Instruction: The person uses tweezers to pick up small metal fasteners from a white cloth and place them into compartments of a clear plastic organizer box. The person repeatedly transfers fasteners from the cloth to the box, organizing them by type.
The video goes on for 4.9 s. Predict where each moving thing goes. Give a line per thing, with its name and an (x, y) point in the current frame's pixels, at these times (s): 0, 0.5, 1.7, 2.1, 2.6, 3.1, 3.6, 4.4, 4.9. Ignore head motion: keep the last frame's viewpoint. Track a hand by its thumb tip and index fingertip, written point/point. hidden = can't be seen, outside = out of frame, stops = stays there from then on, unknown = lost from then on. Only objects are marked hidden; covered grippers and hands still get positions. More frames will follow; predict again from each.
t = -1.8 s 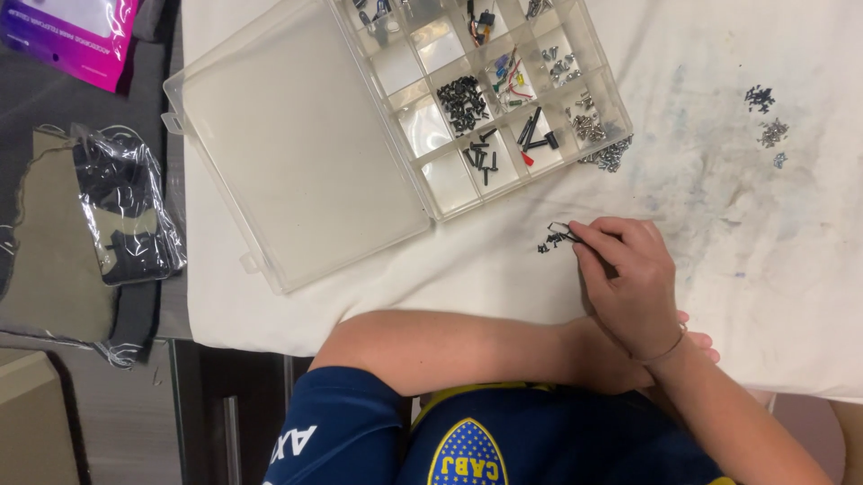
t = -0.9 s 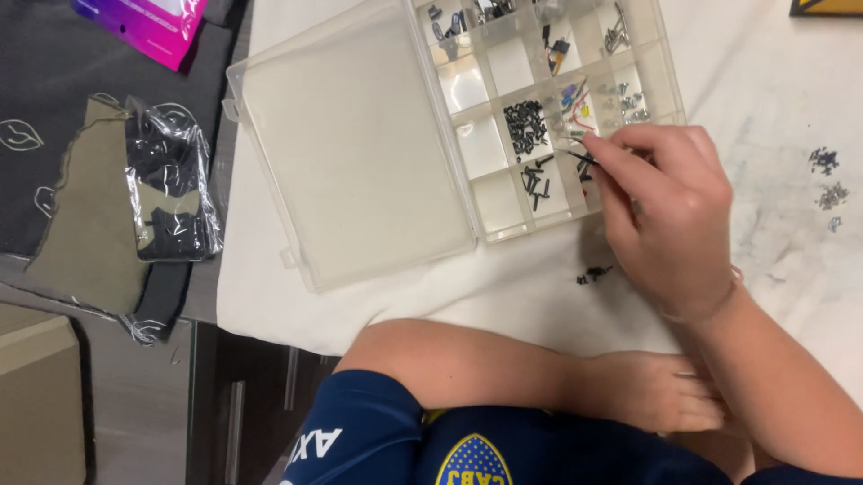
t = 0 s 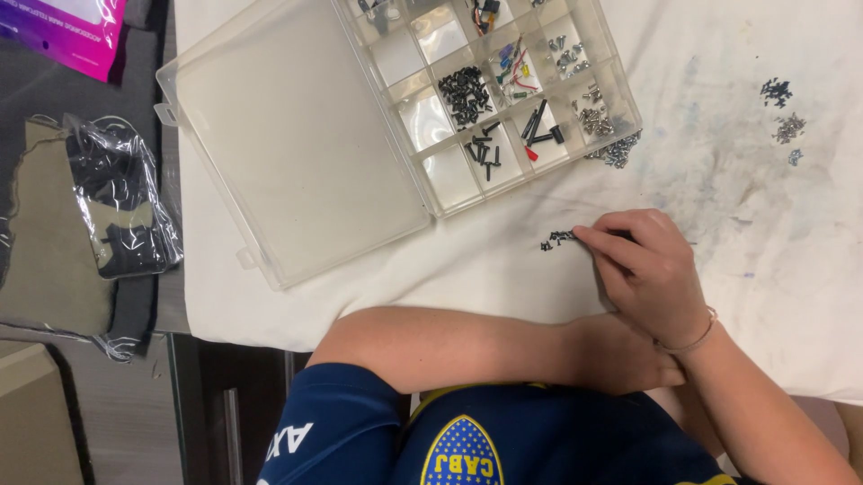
black metal tweezers: (610, 234) (591, 221) (620, 235) (593, 213) (564, 163) (611, 251) (605, 244) (567, 189) (579, 175)
tiny black screw: hidden hidden (571, 233) (557, 211) hidden hidden hidden hidden hidden
tiny black screw: hidden hidden hidden hidden hidden hidden (566, 233) (535, 181) hidden
left hand: (673, 361)/(696, 366) (675, 362)/(688, 368) (674, 364)/(702, 361) (671, 373)/(683, 376) (667, 391)/(679, 374) (682, 370)/(720, 358) (677, 373)/(710, 357) (670, 376)/(685, 376) (667, 399)/(690, 374)
right hand: (594, 237)/(577, 234) (591, 220)/(581, 211) (611, 231)/(592, 231) (597, 210)/(585, 207) (575, 153)/(548, 139) (599, 248)/(588, 238) (603, 239)/(591, 234) (574, 188)/(556, 180) (586, 166)/(569, 155)

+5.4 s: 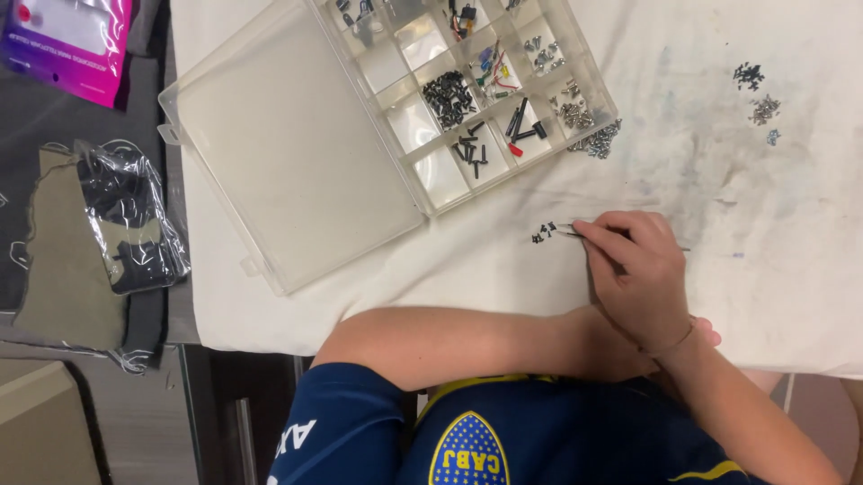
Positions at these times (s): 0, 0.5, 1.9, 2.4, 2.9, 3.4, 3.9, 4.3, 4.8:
black metal tweezers: (607, 237) (603, 238) (613, 233) (587, 226) (496, 115) (610, 234) (611, 232) (521, 105) (580, 235)
tiny black screw: hidden hidden hidden (554, 232) (554, 232) (554, 232) (557, 229) (465, 109) hidden
left hand: (668, 357)/(698, 345) (674, 362)/(705, 342) (659, 340)/(648, 345) (687, 348)/(681, 350) (675, 359)/(694, 354) (674, 356)/(697, 346) (664, 367)/(691, 366) (668, 373)/(683, 358) (674, 344)/(690, 351)
right hand: (589, 232)/(577, 224) (589, 231)/(575, 229) (585, 226)/(570, 221) (582, 223)/(571, 219) (488, 111)/(461, 105) (590, 232)/(576, 226) (590, 230)/(575, 227) (506, 98)/(481, 98) (577, 235)/(564, 230)

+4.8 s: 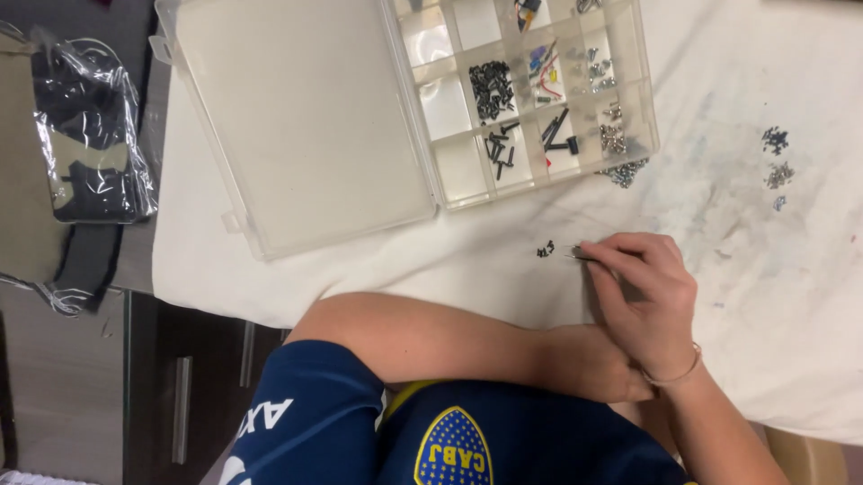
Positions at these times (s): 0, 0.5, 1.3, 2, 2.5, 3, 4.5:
black metal tweezers: (599, 257) (610, 259) (612, 261) (603, 257) (584, 106) (640, 239) (612, 255)
left hand: (652, 376)/(664, 385) (650, 381)/(673, 368) (642, 386)/(669, 360) (646, 385)/(679, 371) (647, 388)/(675, 391) (646, 392)/(667, 391) (643, 378)/(643, 389)
right hand: (595, 257)/(584, 250) (592, 251)/(575, 247) (591, 251)/(579, 246) (600, 256)/(589, 248) (562, 102)/(540, 92) (627, 239)/(620, 220) (593, 248)/(580, 245)

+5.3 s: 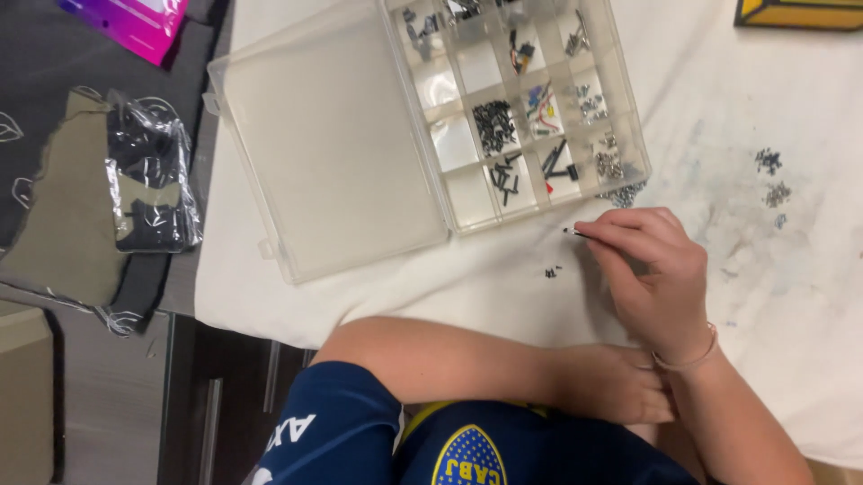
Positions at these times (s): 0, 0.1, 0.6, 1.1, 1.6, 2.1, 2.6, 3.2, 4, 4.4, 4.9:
black metal tweezers: (596, 237) (570, 186) (588, 252) (609, 278) (555, 131) (614, 290) (622, 298) (595, 225) (609, 288) (604, 286) (592, 236)
tiny black screw: (565, 230) (540, 181) hidden hidden hidden hidden hidden hidden hidden hidden hidden
tiny black screw: hidden hidden hidden hidden hidden hidden (574, 286) (558, 214) hidden hidden hidden
tiny black screw: hidden hidden hidden hidden hidden hidden hidden (561, 283) (561, 283) (559, 279) (553, 228)
left hand: (659, 406)/(685, 411) (658, 430)/(694, 416) (664, 400)/(659, 407) (658, 406)/(682, 404) (661, 418)/(675, 416) (653, 404)/(676, 382) (644, 402)/(638, 400) (667, 426)/(692, 428) (666, 415)/(692, 381) (668, 415)/(696, 384) (665, 434)/(685, 418)
right hand: (595, 236)/(582, 230) (575, 187)/(556, 177) (594, 245)/(578, 241) (590, 272)/(574, 269) (547, 127)/(517, 114) (602, 288)/(588, 277) (599, 288)/(589, 281) (599, 221)/(584, 218) (592, 285)/(576, 276) (589, 283)/(573, 277) (591, 238)/(578, 231)

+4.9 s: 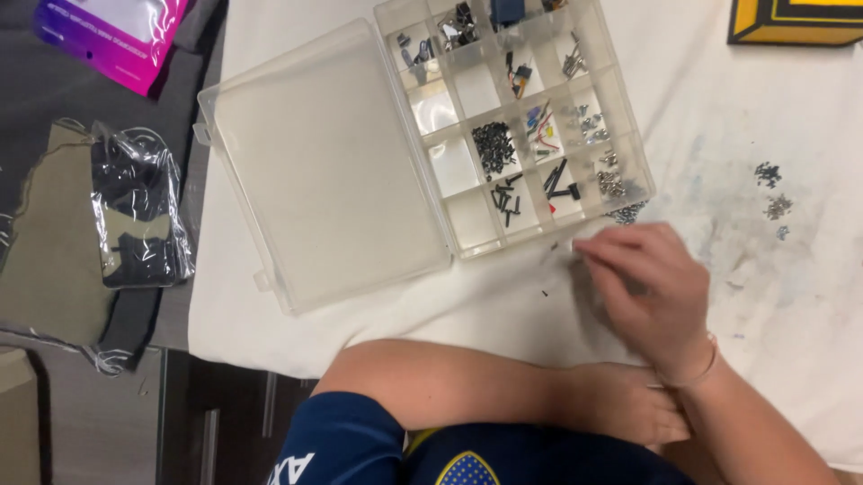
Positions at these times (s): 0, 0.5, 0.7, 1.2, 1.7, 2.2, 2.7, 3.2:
black metal tweezers: (593, 252) (600, 243) (593, 309) (580, 316) (570, 204) (742, 207) (735, 230) (735, 231)
clear plastic organizer box with hinged lid: (427, 155) (427, 155) (427, 155) (427, 155) (427, 155) (427, 155) (415, 151) (402, 169)
tiny black screw: (545, 294) (545, 294) (545, 294) (547, 293) (530, 182) hidden hidden hidden
left hand: (673, 448)/(692, 430) (674, 448)/(706, 437) (658, 404)/(677, 381) (671, 438)/(711, 433) (667, 453)/(697, 439) (683, 415)/(709, 406) (570, 246)/(564, 238) (534, 301)/(531, 303)
right hand: (592, 254)/(579, 247) (602, 238)/(589, 220) (597, 309)/(585, 295) (576, 312)/(562, 301) (570, 201)/(553, 186) (743, 201)/(745, 179) (729, 226)/(725, 204) (733, 229)/(725, 210)

